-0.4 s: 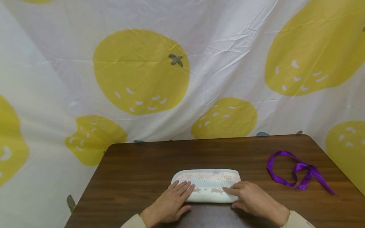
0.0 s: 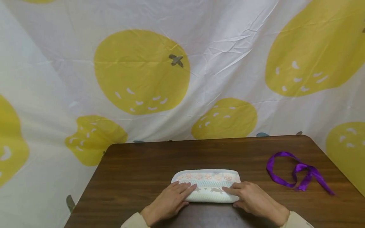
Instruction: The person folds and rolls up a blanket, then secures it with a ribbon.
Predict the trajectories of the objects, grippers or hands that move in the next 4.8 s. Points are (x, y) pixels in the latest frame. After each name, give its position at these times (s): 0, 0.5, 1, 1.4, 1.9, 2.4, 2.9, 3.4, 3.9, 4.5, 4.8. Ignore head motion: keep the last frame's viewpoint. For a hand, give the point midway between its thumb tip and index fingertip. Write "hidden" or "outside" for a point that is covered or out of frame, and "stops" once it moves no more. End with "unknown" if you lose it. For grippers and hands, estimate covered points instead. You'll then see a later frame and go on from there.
white patterned blanket: (207, 187) (208, 191) (210, 200) (210, 198) (210, 195) (209, 191) (209, 190) (209, 188) (209, 167) stops
left hand: (194, 189) (195, 192) (194, 193) (193, 188) (194, 189) (197, 189) (197, 188) (196, 182) (197, 164) (201, 163) (201, 163)
right hand: (228, 191) (228, 193) (229, 195) (229, 191) (227, 188) (224, 184) (224, 186) (226, 184) (224, 164) (223, 162) (222, 160)

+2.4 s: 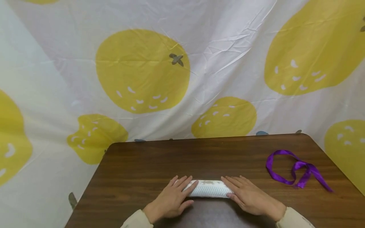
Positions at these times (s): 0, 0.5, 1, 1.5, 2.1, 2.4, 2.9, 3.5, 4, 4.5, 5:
white patterned blanket: (209, 189) (209, 188) (209, 186) (209, 165) stops
left hand: (197, 186) (197, 185) (196, 180) (197, 163) (201, 162) (201, 161) (201, 160) (200, 159) (194, 161) stops
right hand: (224, 182) (224, 184) (226, 182) (224, 162) (223, 160) (222, 158) (221, 158) (224, 157) (254, 148) (271, 155) (269, 158)

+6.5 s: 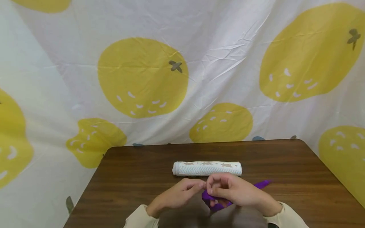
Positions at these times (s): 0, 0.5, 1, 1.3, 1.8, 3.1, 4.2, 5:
purple satin ribbon: (211, 199) (206, 205) (208, 203) (208, 201) (205, 196) (208, 186) (211, 188) (212, 193)
left hand: (208, 183) (196, 199) (191, 198) (181, 195) (160, 189) (151, 184) (145, 183) (146, 191)
right hand: (211, 187) (212, 199) (225, 201) (238, 202) (255, 197) (275, 178) (278, 180) (280, 183)

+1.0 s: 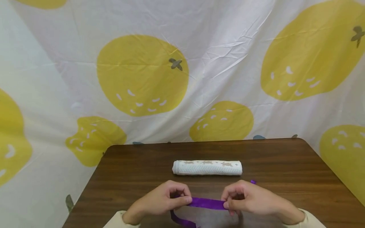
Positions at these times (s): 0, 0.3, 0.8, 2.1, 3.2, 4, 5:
purple satin ribbon: (208, 203) (208, 201) (205, 195) (208, 185) (211, 187) (212, 193) (213, 191)
left hand: (191, 197) (180, 195) (160, 188) (151, 183) (145, 181) (146, 190) (141, 180)
right hand: (225, 201) (238, 202) (255, 197) (276, 178) (278, 179) (280, 182) (287, 178)

